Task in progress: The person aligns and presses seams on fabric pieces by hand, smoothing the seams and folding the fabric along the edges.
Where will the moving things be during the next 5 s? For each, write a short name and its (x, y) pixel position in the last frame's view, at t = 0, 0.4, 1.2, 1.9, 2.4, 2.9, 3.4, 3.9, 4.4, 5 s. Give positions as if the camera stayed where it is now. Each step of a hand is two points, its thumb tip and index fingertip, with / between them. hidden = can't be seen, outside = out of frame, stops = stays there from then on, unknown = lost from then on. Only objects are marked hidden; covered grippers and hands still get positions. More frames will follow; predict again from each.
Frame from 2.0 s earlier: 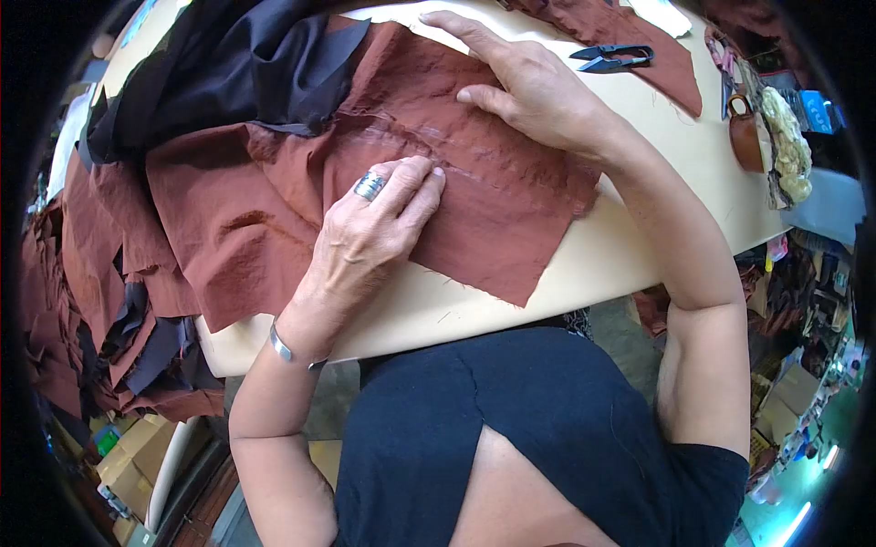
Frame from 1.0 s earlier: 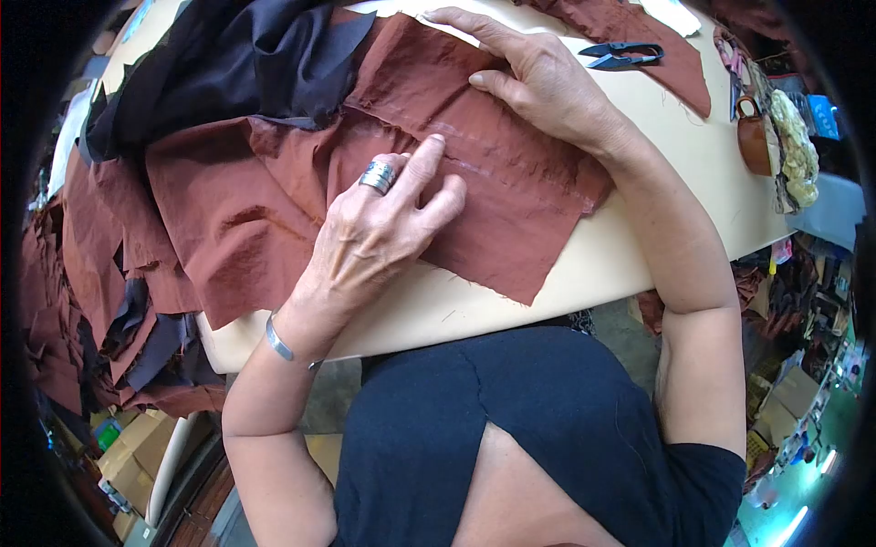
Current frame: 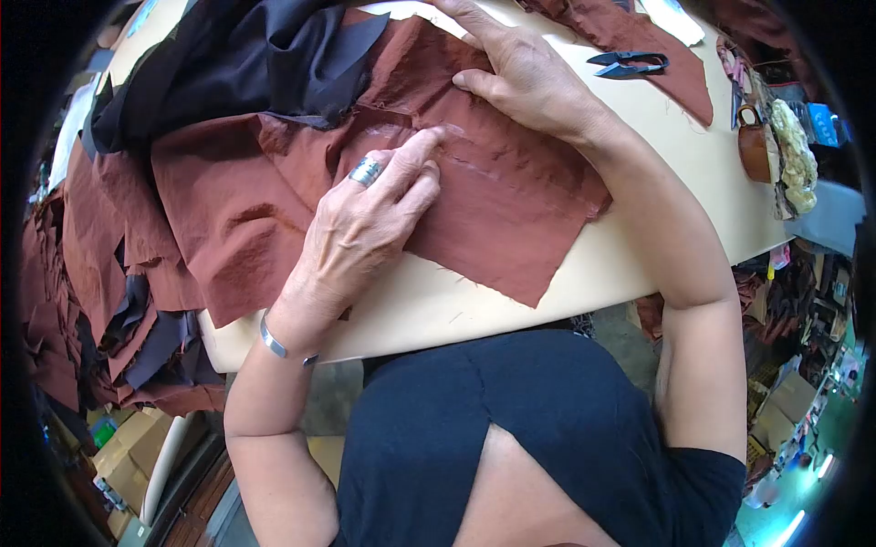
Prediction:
rust-brown garment piece with dark lining: (326, 153) (326, 153) (321, 151) (303, 152) (345, 155) (297, 146) (306, 150) (298, 147) (334, 163) (353, 168)
left hand: (408, 202)/(426, 173) (416, 212)/(447, 184) (395, 183)/(420, 155) (373, 189)/(399, 162) (340, 106)/(330, 92) (370, 179)/(390, 150) (382, 196)/(401, 162) (386, 193)/(414, 169) (331, 119)/(318, 102) (337, 144)/(352, 117)
right hand: (462, 76)/outside (465, 73)/outside (465, 71)/outside (460, 132)/(398, 85) (451, 188)/(393, 167) (428, 64)/outside (437, 55)/outside (438, 46)/(390, 10) (429, 161)/(376, 139) (438, 116)/(381, 89)

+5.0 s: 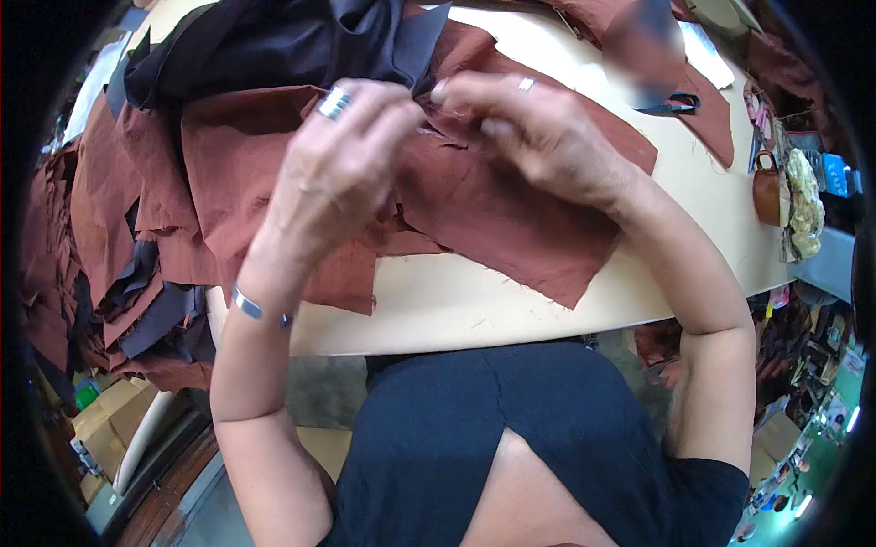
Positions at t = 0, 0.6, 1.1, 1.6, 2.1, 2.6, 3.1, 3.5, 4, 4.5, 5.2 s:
rust-brown garment piece with dark lining: (404, 164) (345, 135) (352, 136) (343, 128) (343, 130) (341, 130) (376, 150) (372, 145) (377, 144) (319, 135) (319, 121)
left hand: (392, 138)/(411, 114) (415, 188)/(436, 153) (421, 182)/(428, 162) (402, 176)/(422, 142) (400, 174)/(410, 153) (408, 175)/(417, 165) (368, 112)/(367, 88) (360, 94)/(367, 75) (348, 94)/(367, 77) (434, 129)/(442, 107) (435, 203)/(418, 113)
right hand: (491, 127)/(443, 91) (460, 58)/outside (461, 56)/outside (461, 65)/outside (460, 66)/outside (480, 45)/(444, 3) (470, 133)/(409, 116) (461, 157)/(432, 142) (441, 156)/(418, 137) (562, 222)/(539, 200) (661, 154)/(674, 79)

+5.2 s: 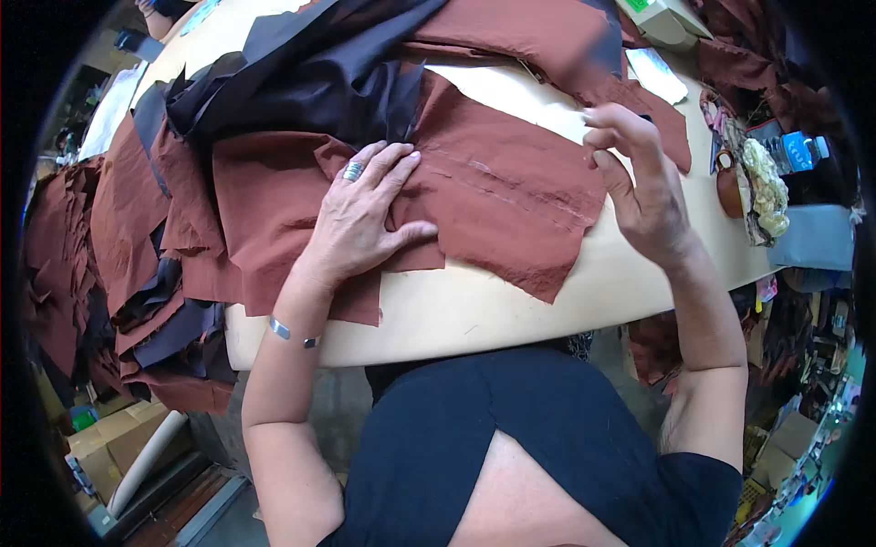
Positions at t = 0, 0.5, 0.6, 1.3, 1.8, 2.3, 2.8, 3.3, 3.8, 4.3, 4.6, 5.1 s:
rust-brown garment piece with dark lining: (335, 161) (322, 162) (321, 161) (360, 202) (371, 204) (375, 213) (372, 208) (361, 219) (378, 211) (399, 89) (402, 102) (412, 201)
left hand: (429, 229)/(413, 156) (411, 195)/(414, 160) (425, 221)/(422, 169) (404, 216)/(418, 225) (445, 262)/(443, 235) (449, 271)/(445, 234) (425, 255)/(431, 238) (244, 253)/(204, 216) (257, 255)/(245, 224) (104, 108)/(121, 70) (298, 177)/(323, 131) (247, 228)/(264, 179)
right hand: (599, 163)/(590, 101) (598, 204)/(578, 176) (624, 161)/(615, 115) (471, 31)/(454, 10) (466, 24)/outside (453, 22)/outside (477, 59)/(462, 8) (691, 53)/(703, 15) (467, 317)/(409, 298) (628, 11)/outside (545, 201)/(498, 143) (760, 96)/(741, 39)

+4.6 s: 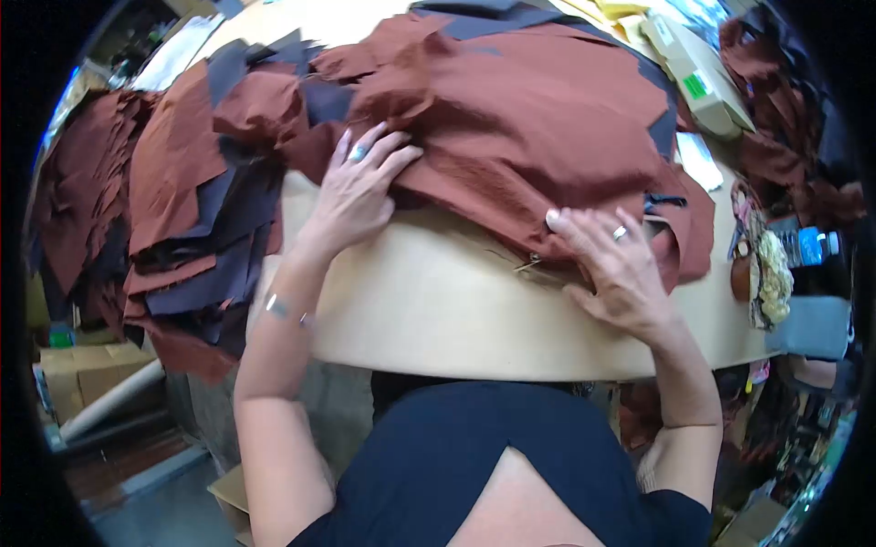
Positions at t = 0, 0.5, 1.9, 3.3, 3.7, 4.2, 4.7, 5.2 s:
rust-brown garment piece with dark lining: (493, 144) (500, 237) hidden hidden hidden hidden hidden hidden
rust-brown garment piece with dark lining: (185, 157) (185, 157) (528, 154) (506, 197) (465, 190) (438, 221) (440, 196) (457, 209)
left hand: (371, 181)/(408, 146) (330, 215)/(364, 176) (395, 115)/(373, 94) (539, 318)/(538, 289) (304, 239)/(304, 231) (233, 300)/(221, 288) (522, 217)/(526, 203) (391, 159)/(400, 138)
right hand: (591, 261)/(570, 205) (781, 206)/(779, 154) (492, 225)/(469, 170) (671, 235)/(686, 190) (634, 242)/(637, 194) (675, 205)/(687, 160) (581, 291)/(569, 263) (559, 316)/(549, 282)

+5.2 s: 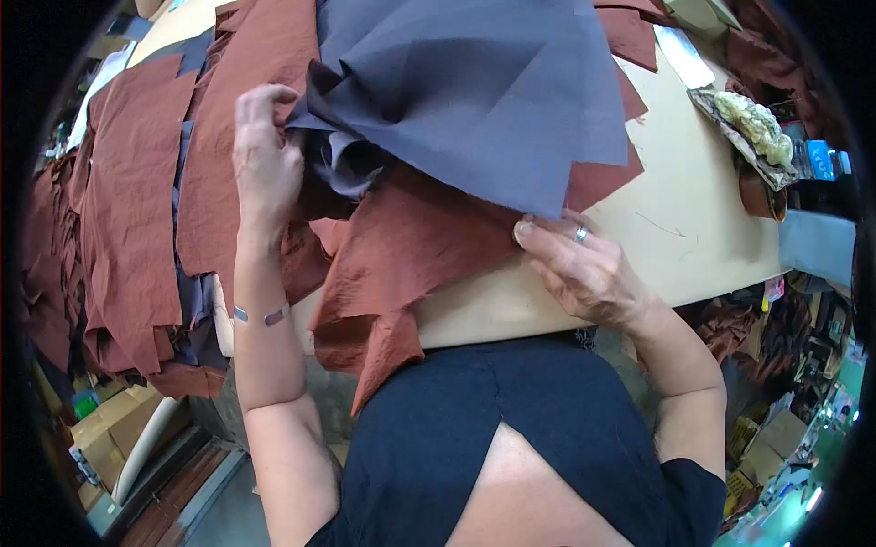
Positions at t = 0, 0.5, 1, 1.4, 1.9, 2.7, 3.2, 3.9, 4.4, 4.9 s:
rust-brown garment piece with dark lining: (390, 150) (395, 91) (413, 91) (442, 147) (442, 150) (477, 72) (454, 75) (433, 107) (432, 113) (452, 56)
left hand: (297, 118)/(299, 92) (471, 145)/(478, 115) (469, 149)/(468, 112) (496, 261)/(510, 228) (400, 208)/(401, 202) (472, 141)/(473, 98) (455, 110)/(464, 93) (463, 105)/(458, 97) (464, 104)/(459, 97) (453, 81)/(451, 74)
right hand: (542, 258)/(518, 220) (617, 133)/(611, 91) (594, 224)/(581, 174) (666, 218)/(660, 145) (563, 163)/(542, 106) (759, 219)/(782, 202) (764, 220)/(781, 199) (519, 139)/(491, 123) (515, 142)/(483, 131) (504, 148)/(485, 130)

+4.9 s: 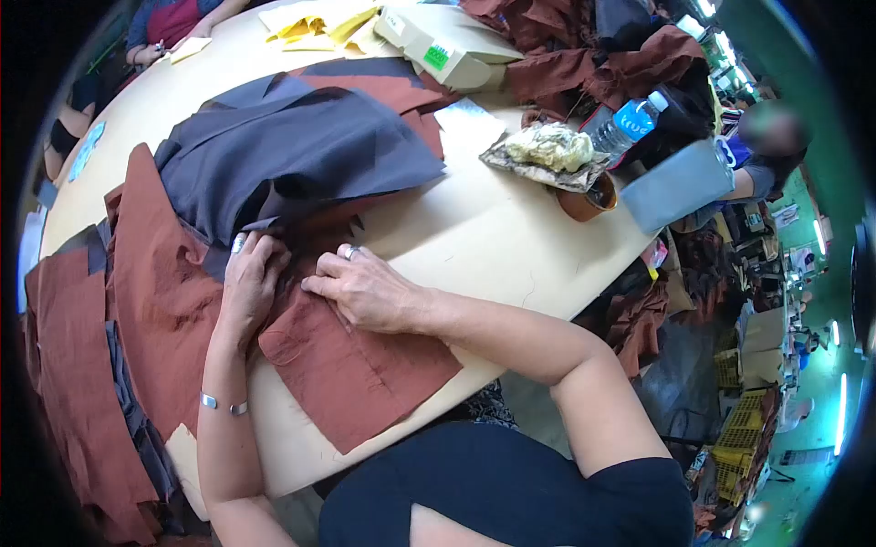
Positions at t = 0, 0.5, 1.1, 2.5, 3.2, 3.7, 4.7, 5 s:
rust-brown garment piece with dark lining: (274, 239) (269, 236) (276, 235) (264, 269) (269, 285) (274, 288) (279, 255) (279, 251)
right hand: (333, 298)/(314, 290) (357, 302)/(335, 296) (588, 229)/(604, 197) (341, 284)/(320, 285) (372, 330)/(346, 340) (404, 377)/(372, 373) (596, 220)/(609, 187) (591, 216)/(596, 183)

